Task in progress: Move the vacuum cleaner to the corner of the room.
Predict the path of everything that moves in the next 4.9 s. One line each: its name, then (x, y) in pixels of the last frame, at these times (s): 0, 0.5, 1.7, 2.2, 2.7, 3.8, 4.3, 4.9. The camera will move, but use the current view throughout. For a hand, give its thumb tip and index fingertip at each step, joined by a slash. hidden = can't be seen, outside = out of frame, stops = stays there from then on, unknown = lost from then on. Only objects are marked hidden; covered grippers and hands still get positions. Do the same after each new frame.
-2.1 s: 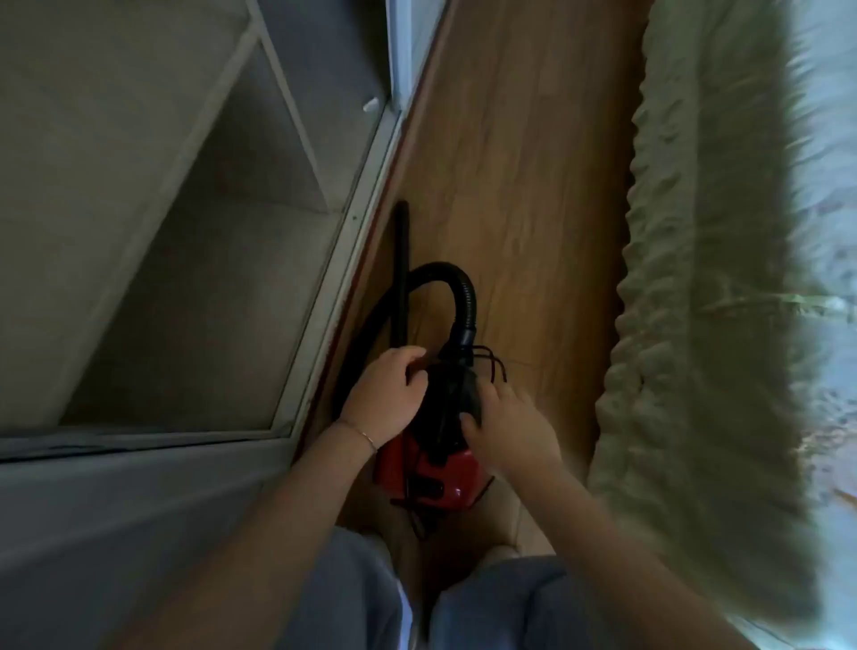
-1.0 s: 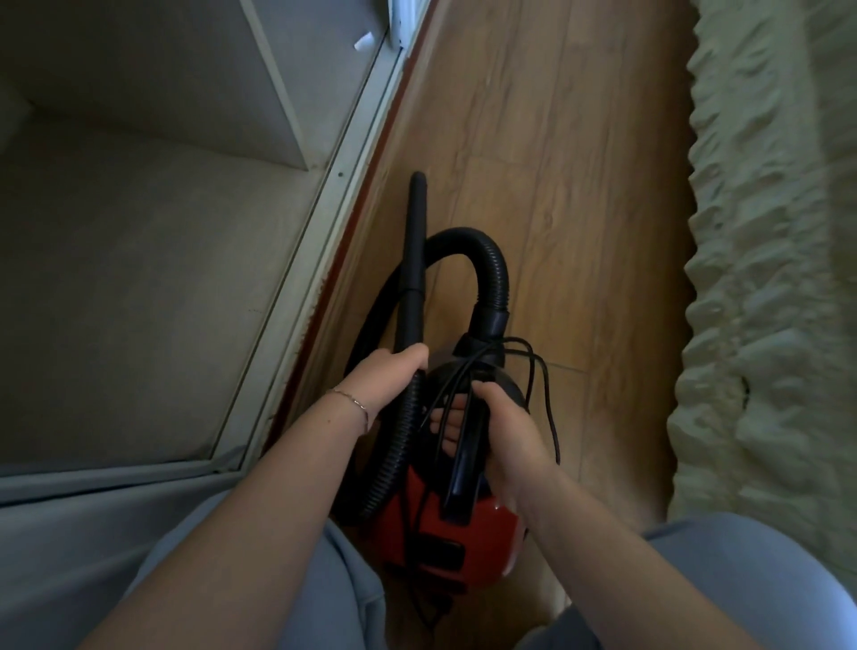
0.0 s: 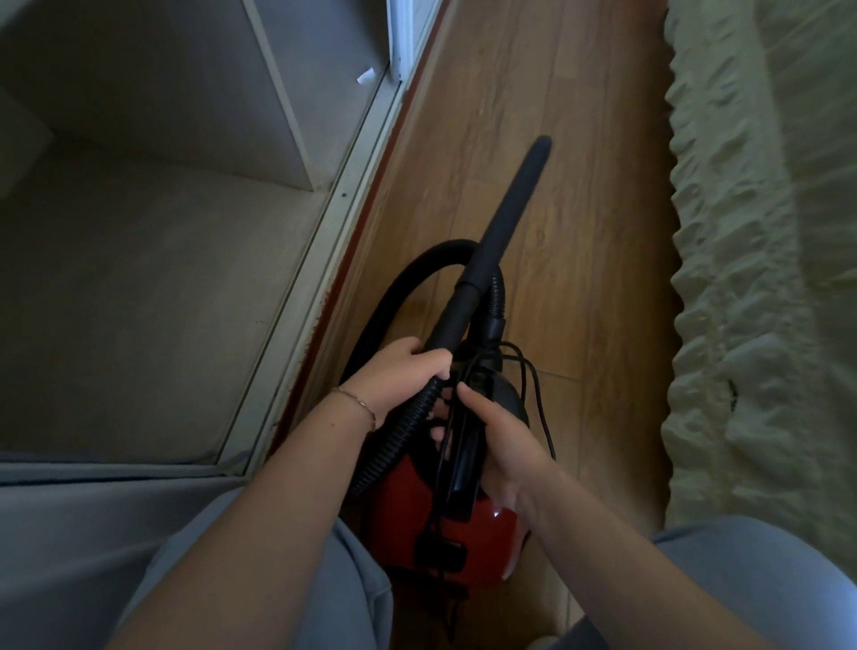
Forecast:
red and black vacuum cleaner: (451, 492) (465, 452) hidden hidden hidden outside outside outside
black vacuum wand with hose: (475, 279) (458, 231) hidden hidden hidden outside outside outside
black power plug with cord: hidden (475, 551) hidden hidden hidden outside outside outside
left hand: (449, 370)/(445, 370) (444, 318)/(427, 278) unknown
right hand: (452, 386)/(425, 396) (453, 374)/(446, 388) unknown

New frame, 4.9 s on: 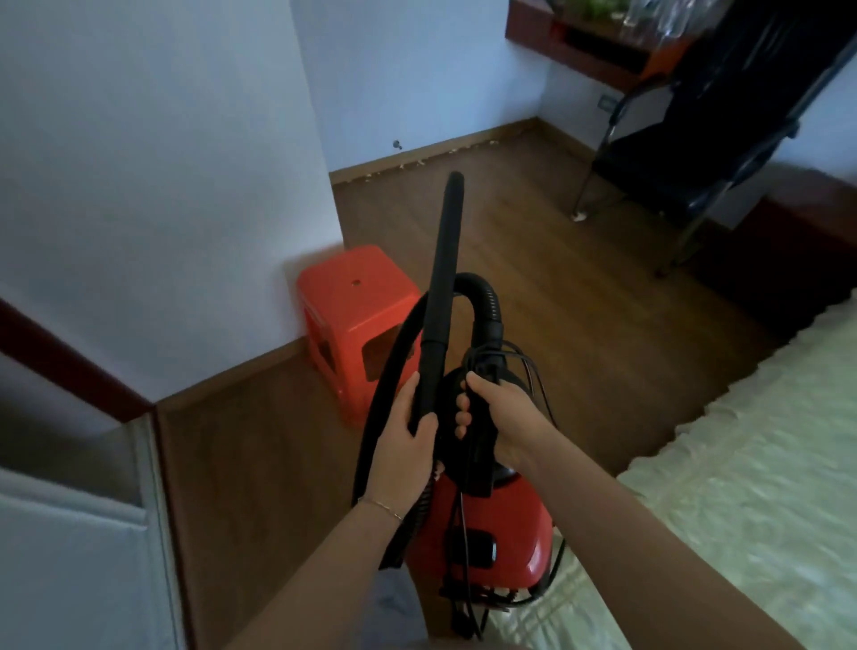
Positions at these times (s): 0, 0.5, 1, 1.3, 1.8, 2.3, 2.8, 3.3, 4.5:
red and black vacuum cleaner: (482, 499) (480, 363) (578, 305) (630, 265) (652, 207) (643, 147) (629, 114) (583, 103) (515, 196)
black vacuum wand with hose: (438, 322) (501, 224) (609, 196) (655, 162) (662, 118) (626, 79) (589, 61) (543, 57) (485, 164)
black power plug with cord: (462, 622) (432, 466) (528, 385) (574, 347) (612, 285) (623, 217) (631, 172) (594, 155) (527, 228)
left hand: (434, 408)/(424, 365) (472, 288)/(476, 258) (573, 247)/(579, 224) (620, 214)/(620, 194) (641, 160)/(637, 148) (623, 115)/(613, 107) (598, 88)/(583, 84) (556, 83)/(543, 80) (492, 184)/(484, 178)
right hand: (462, 378)/(461, 390) (510, 281)/(503, 286) (602, 237)/(596, 239) (649, 203)/(643, 206) (662, 158)/(658, 160) (634, 109)/(632, 112) (603, 92)/(605, 94) (561, 86)/(562, 88) (499, 183)/(499, 185)

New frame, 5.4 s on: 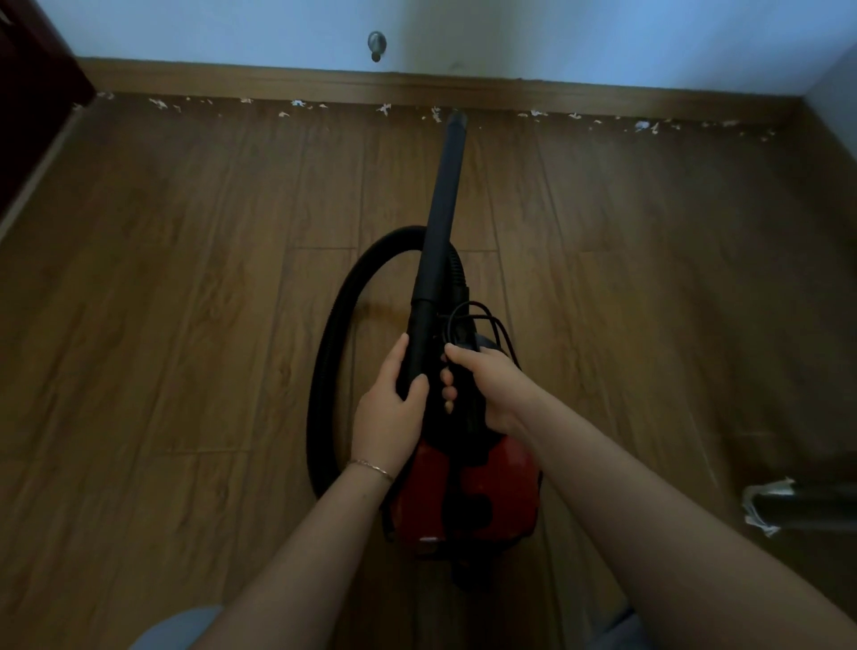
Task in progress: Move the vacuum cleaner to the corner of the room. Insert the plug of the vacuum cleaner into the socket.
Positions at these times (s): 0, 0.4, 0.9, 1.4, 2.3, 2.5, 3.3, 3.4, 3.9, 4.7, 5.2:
black vacuum wand with hose: (430, 279) (425, 282) (419, 270) (403, 277) stops
black power plug with cord: (465, 574) (458, 577) (458, 577) (458, 577) (458, 577) (442, 553) (435, 640) outside (506, 543) (542, 470) (616, 425)
left hand: (422, 371)/(406, 329) (421, 372)/(399, 323) (402, 376)/(389, 337) (423, 414)/(417, 378) (420, 509)/(430, 486) (419, 543)/(429, 535) (415, 514)/(443, 473) (422, 512)/(444, 471) (449, 400)/(455, 375) (500, 386)/(494, 386) (592, 516)/(583, 485)
right hand: (442, 349)/(438, 362) (444, 350)/(434, 362) (493, 343)/(518, 348) (533, 437)/(552, 360) (480, 575)/(487, 552) (447, 585)/(429, 555) (440, 578)/(420, 555) (433, 573)/(425, 560) (466, 439)/(445, 398) (533, 415)/(523, 365) (609, 354)/(600, 340)

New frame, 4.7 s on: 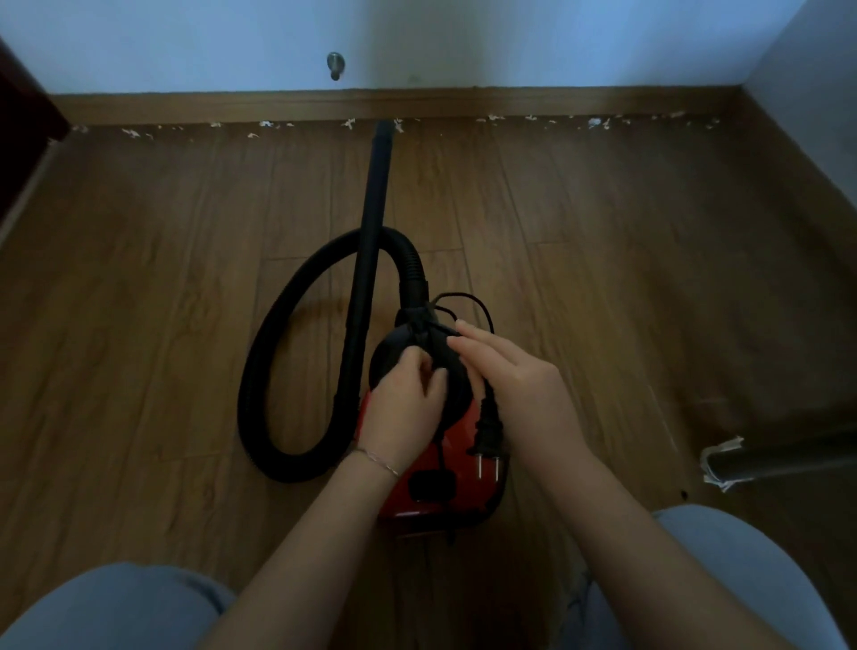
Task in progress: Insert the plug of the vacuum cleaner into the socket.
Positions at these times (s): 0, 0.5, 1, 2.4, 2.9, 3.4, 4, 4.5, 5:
black power plug with cord: (489, 436) (555, 391) (692, 237) hidden hidden hidden outside outside outside
left hand: (444, 363)/(440, 363) (538, 474)/(532, 449) (614, 344)/(647, 292) unknown
right hand: (471, 384)/(457, 340) (529, 323)/(523, 312) (588, 270)/(571, 301) unknown

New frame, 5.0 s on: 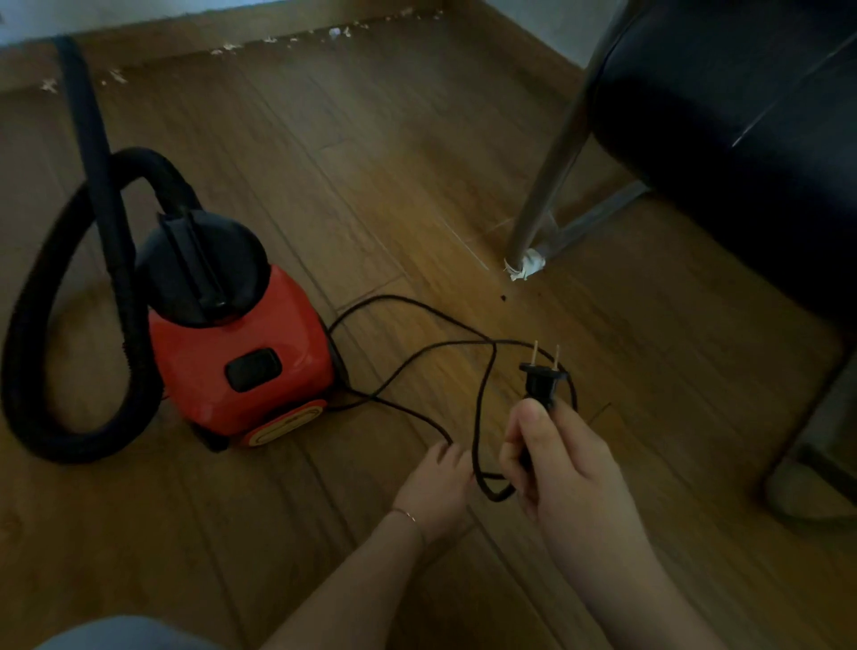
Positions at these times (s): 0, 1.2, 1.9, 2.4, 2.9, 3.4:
black power plug with cord: (541, 382) (425, 358) (420, 358) (412, 359) (409, 341) (470, 307)
left hand: (469, 473)/(469, 457) (364, 355)/(381, 371) (221, 292)/(223, 307) (243, 282)/(224, 290) (208, 268)/(202, 280) (210, 279)/(204, 289)
right hand: (518, 395)/(494, 437) (382, 363)/(378, 374) (381, 366)/(360, 373) (369, 367)/(352, 381) (378, 355)/(369, 374) (456, 304)/(450, 310)

